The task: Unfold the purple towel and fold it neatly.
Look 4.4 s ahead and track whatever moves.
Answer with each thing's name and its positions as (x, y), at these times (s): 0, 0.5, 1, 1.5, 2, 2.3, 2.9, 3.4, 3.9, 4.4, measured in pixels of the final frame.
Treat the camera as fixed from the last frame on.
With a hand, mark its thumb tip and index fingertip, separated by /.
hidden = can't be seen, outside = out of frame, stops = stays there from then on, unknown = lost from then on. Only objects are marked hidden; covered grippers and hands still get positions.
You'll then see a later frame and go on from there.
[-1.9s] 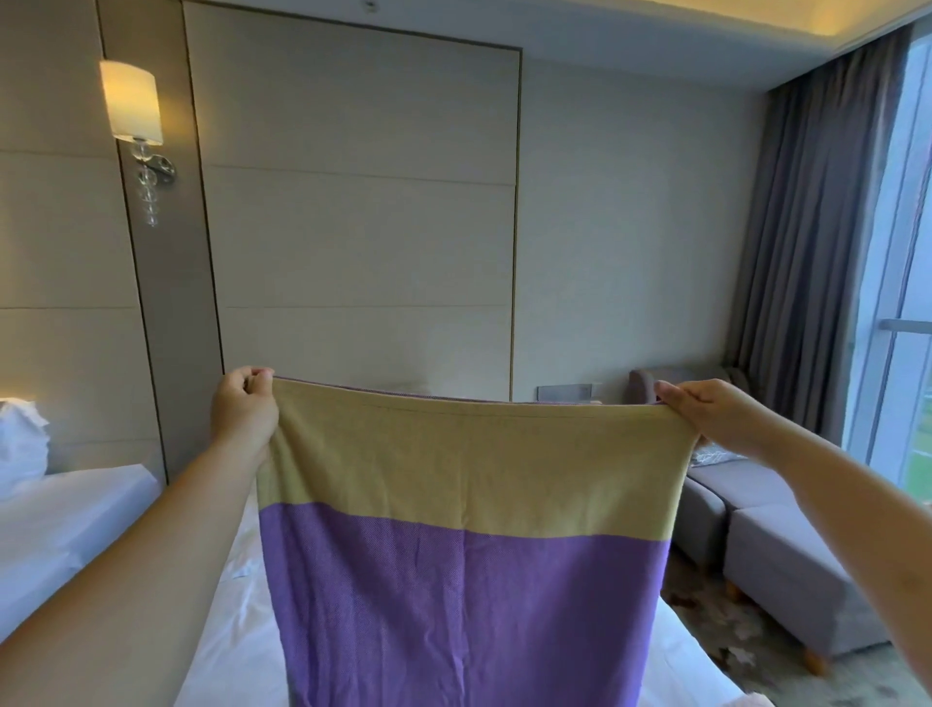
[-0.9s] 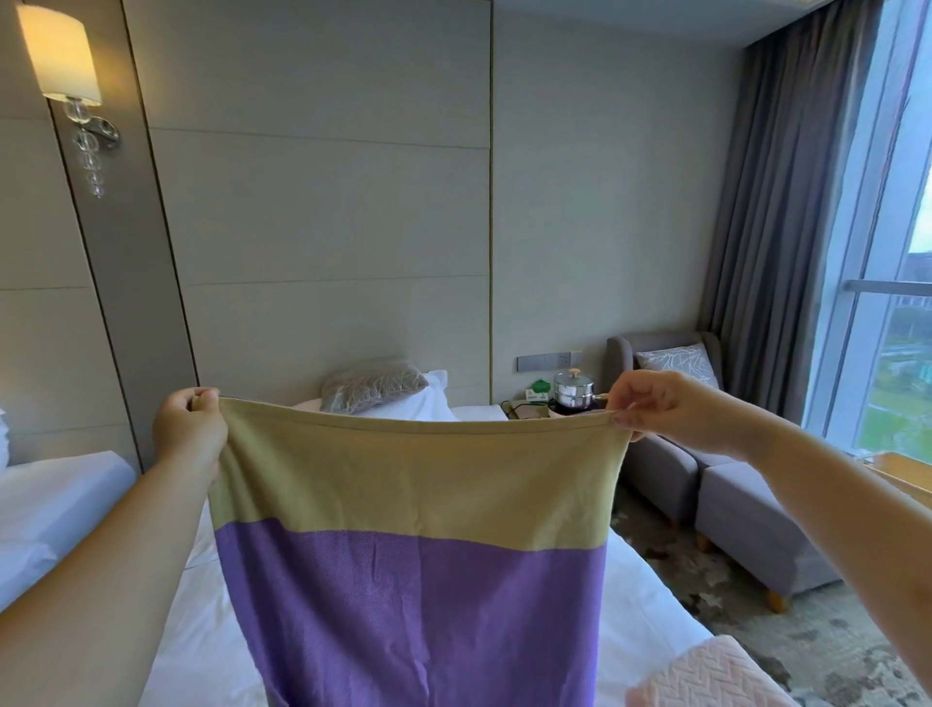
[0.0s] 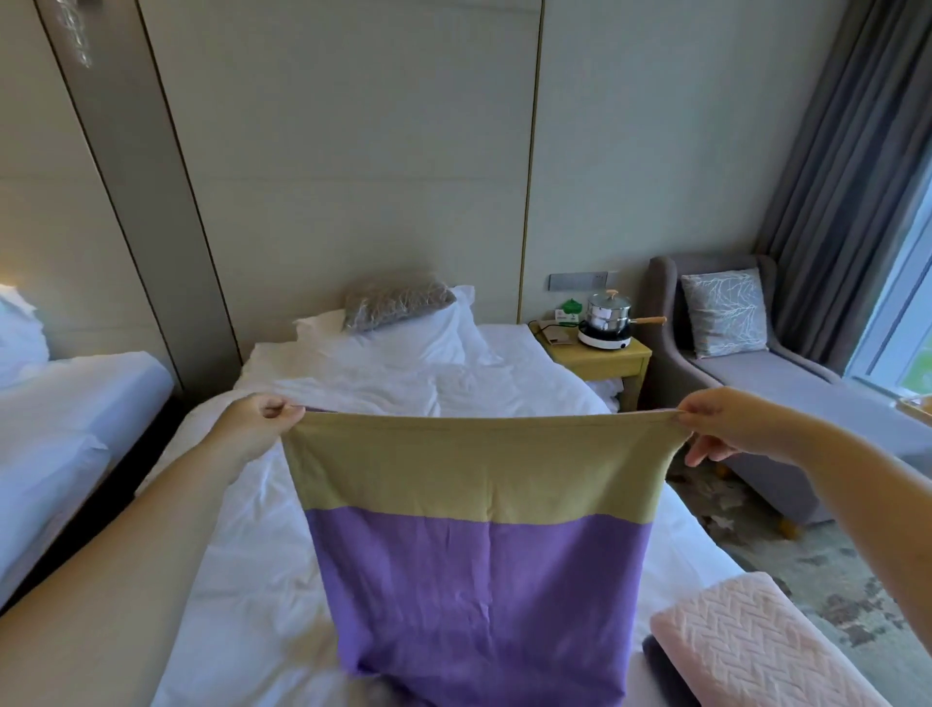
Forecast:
purple towel with yellow band: (484, 554) (479, 488) (461, 352) (459, 461) (474, 627) outside outside outside outside (493, 691)
left hand: (304, 404)/(297, 406) (348, 348)/(343, 346) (320, 220)/(315, 214) (304, 475)/(304, 476) outside outside outside outside outside (405, 585)/(372, 574)
right hand: (677, 419)/(680, 433) (600, 353)/(599, 362) (588, 231)/(588, 236) (628, 474)/(621, 470) outside outside outside outside outside (549, 570)/(556, 554)

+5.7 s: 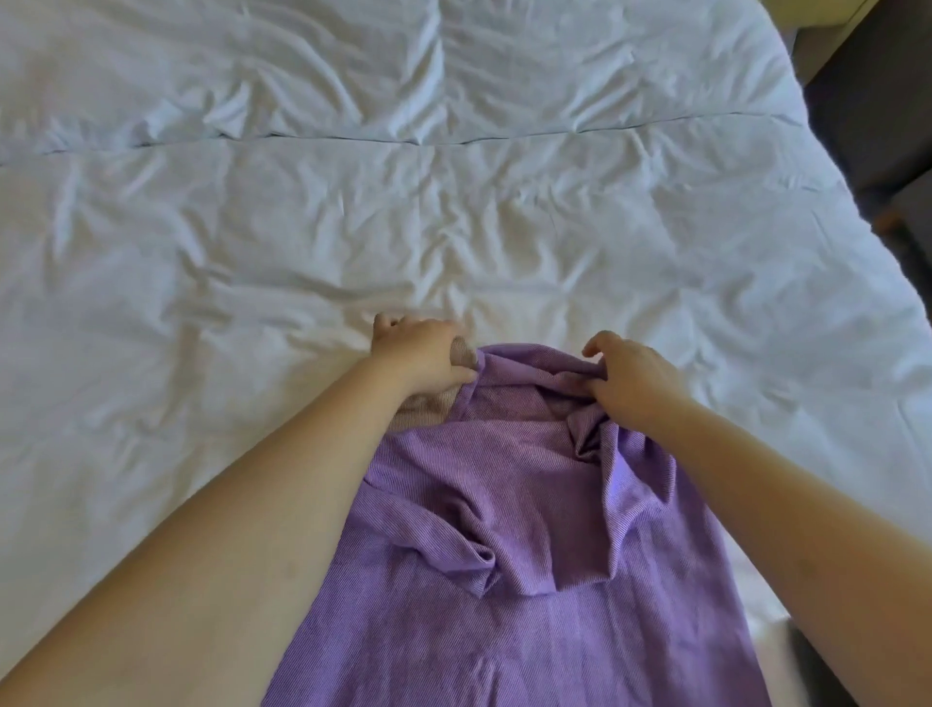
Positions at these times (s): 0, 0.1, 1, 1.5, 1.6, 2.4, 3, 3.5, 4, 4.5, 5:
purple towel with yellow band: (517, 561) (514, 561) (498, 517) (486, 506) (483, 507) (491, 525) (485, 470) (486, 489) (489, 492) (506, 492) (479, 481)
left hand: (478, 369)/(464, 345) (477, 369)/(461, 360) (324, 319)/(324, 298) (280, 328)/(288, 306) (355, 340)/(361, 333) (448, 454)/(453, 439) (297, 295)/(298, 282) (375, 372)/(398, 350) (384, 364)/(366, 377) (407, 365)/(415, 367) (283, 301)/(269, 294)
right hand: (587, 377)/(586, 354) (614, 360)/(597, 355) (609, 371)/(600, 335) (636, 322)/(618, 317) (626, 354)/(610, 356) (712, 294)/(669, 278) (696, 242)/(673, 240) (646, 329)/(623, 311) (622, 328)/(624, 280) (629, 327)/(631, 267) (628, 344)/(659, 375)

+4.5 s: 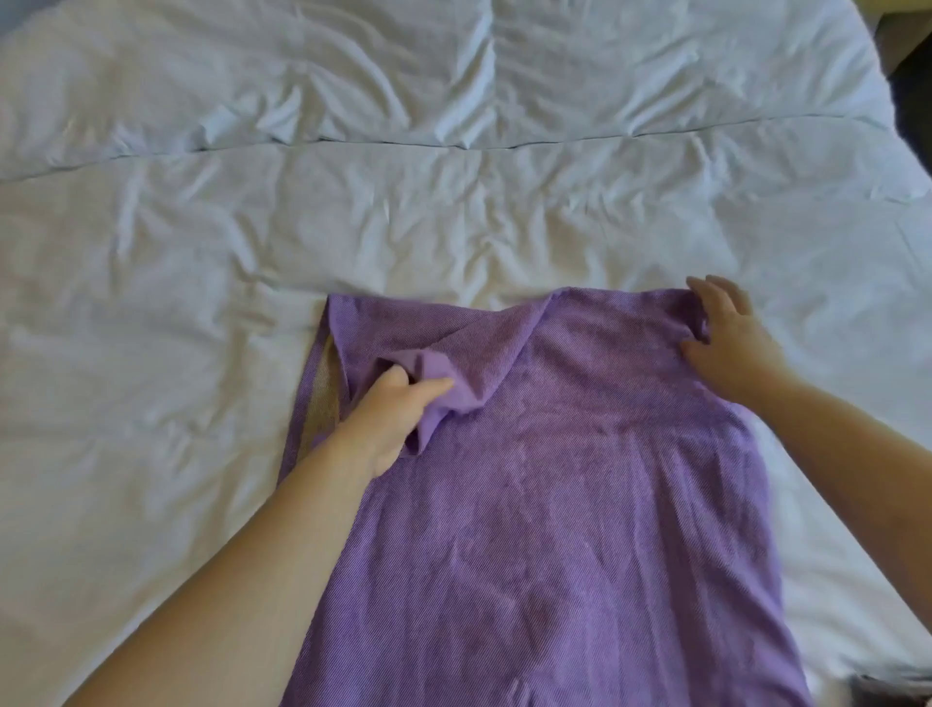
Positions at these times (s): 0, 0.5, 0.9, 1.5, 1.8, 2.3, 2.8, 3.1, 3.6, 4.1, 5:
purple towel with yellow band: (542, 510) (515, 495) (527, 495) (540, 493) (541, 494) (546, 465) (534, 467) (527, 467) (521, 462) (515, 462) (511, 472)
left hand: (448, 378)/(456, 381) (327, 307)/(313, 300) (444, 306)/(415, 350) (509, 334)/(491, 349) (496, 372)/(493, 358) (457, 250)/(465, 250) (459, 332)/(451, 304) (383, 329)/(363, 319) (387, 291)/(389, 310) (347, 270)/(347, 261) (344, 362)/(312, 380)
right hand: (682, 347)/(687, 283) (682, 367)/(715, 403) (658, 350)/(656, 344) (684, 338)/(682, 341) (699, 317)/(695, 320) (725, 244)/(714, 243) (729, 275)/(725, 277) (713, 287)/(698, 260) (590, 319)/(586, 287) (522, 301)/(522, 286) (470, 364)/(435, 317)

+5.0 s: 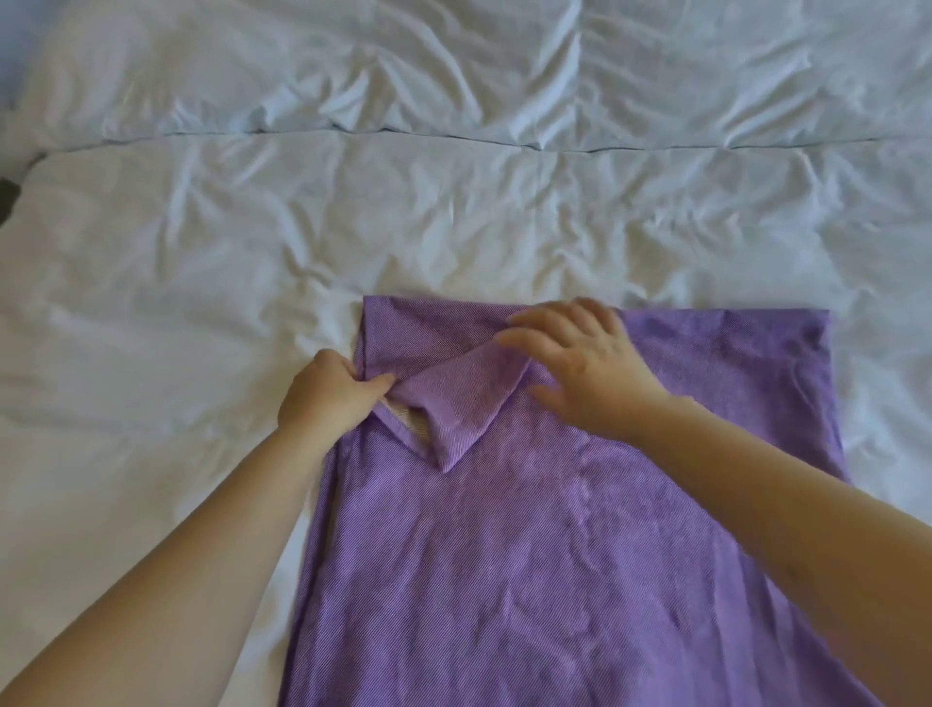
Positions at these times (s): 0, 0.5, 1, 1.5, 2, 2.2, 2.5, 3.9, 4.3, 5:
purple towel with yellow band: (575, 518) (553, 514) (532, 511) (556, 503) (571, 496) (567, 474) (530, 498) (530, 498) (530, 498) outside
left hand: (393, 374)/(357, 391) (374, 387)/(357, 361) (374, 355)/(390, 385) (409, 329)/(393, 278) (393, 285)/(370, 299) (381, 247)/(370, 251) (525, 377)/(519, 332) outside outside outside
right hand: (537, 392)/(504, 337) (468, 283)/(461, 282) (429, 321)/(434, 297) (522, 334)/(521, 287) (808, 309)/(795, 310) (805, 246)/(796, 242) (588, 367)/(604, 316) outside outside outside

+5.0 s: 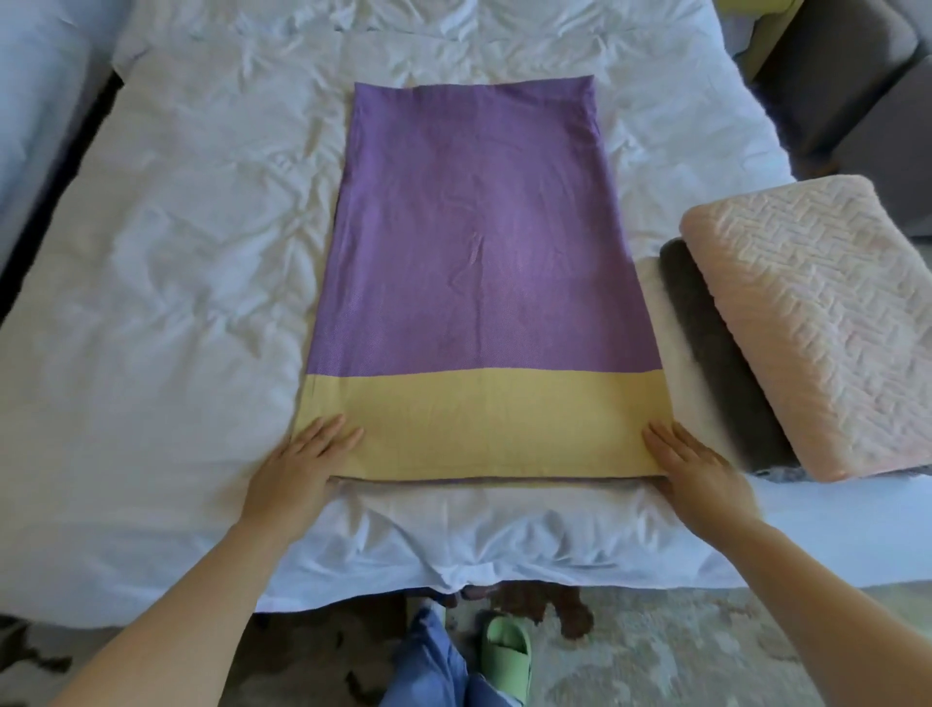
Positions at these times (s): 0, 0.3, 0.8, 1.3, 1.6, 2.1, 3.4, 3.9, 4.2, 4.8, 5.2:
purple towel with yellow band: (481, 292) (482, 264) (472, 193) (478, 148) (481, 150) (481, 172) (477, 189) (483, 211) (532, 198) (541, 236) (549, 245)
left hand: (343, 474)/(356, 425) (297, 421)/(315, 402) (300, 163)/(297, 160) (332, 68)/(344, 69) (356, 54)/(361, 53) (453, 125)/(452, 108) (334, 216)/(329, 225) (361, 213)/(352, 200) (517, 195)/(514, 182) (483, 312)/(494, 268) (491, 302)/(504, 287)
right hand: (649, 476)/(646, 426) (686, 414)/(675, 406) (682, 202)/(672, 195) (633, 76)/(629, 62) (617, 57)/(616, 48) (501, 122)/(505, 102) (608, 240)/(618, 243) (529, 303)/(529, 269) (595, 281)/(583, 284) (582, 275)/(593, 284) (610, 293)/(632, 287)

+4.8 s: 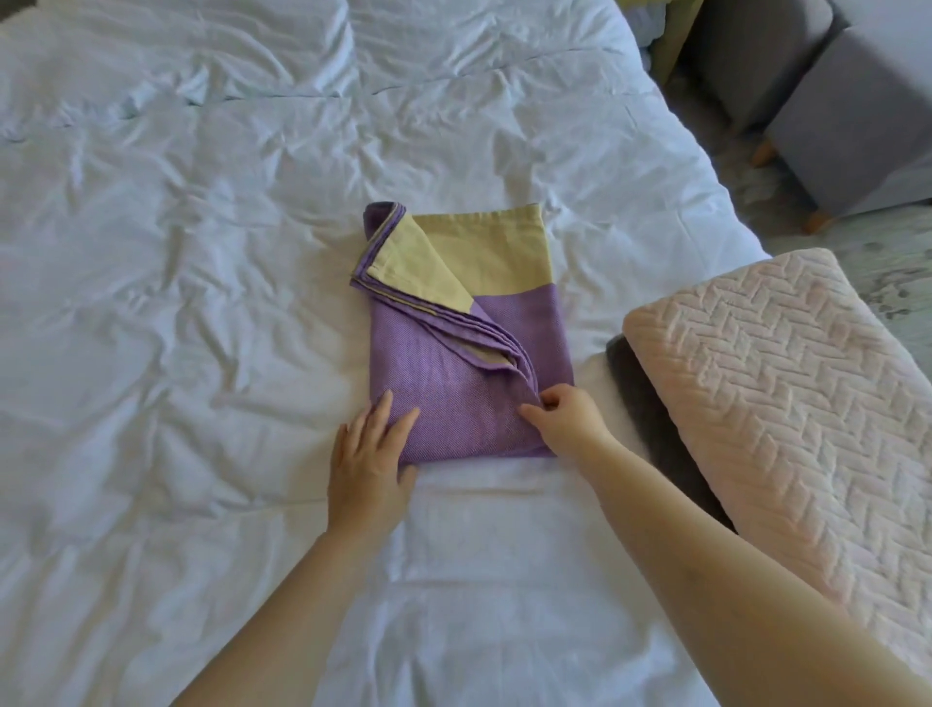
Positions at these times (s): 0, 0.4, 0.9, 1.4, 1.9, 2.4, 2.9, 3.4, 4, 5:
purple towel with yellow band: (466, 343) (478, 345) (472, 355) (483, 358) (485, 355) (486, 354) (484, 370) (484, 370) (482, 351) (543, 247)
left hand: (406, 473)/(410, 414) (412, 468)/(427, 434) (421, 319)/(402, 281) (447, 256)/(443, 222) (451, 244)/(440, 212) (421, 202)/(411, 217) (441, 253)/(437, 227) (457, 324)/(450, 300) (429, 415)/(403, 381) (435, 69)/(443, 83)
right hand: (517, 404)/(532, 409) (554, 417)/(579, 401) (490, 320)/(499, 281) (514, 241)/(522, 246) (506, 203)/(522, 170) (523, 195)/(522, 203) (482, 256)/(502, 225) (505, 314)/(523, 279) (548, 401)/(576, 367) (758, 142)/(767, 143)

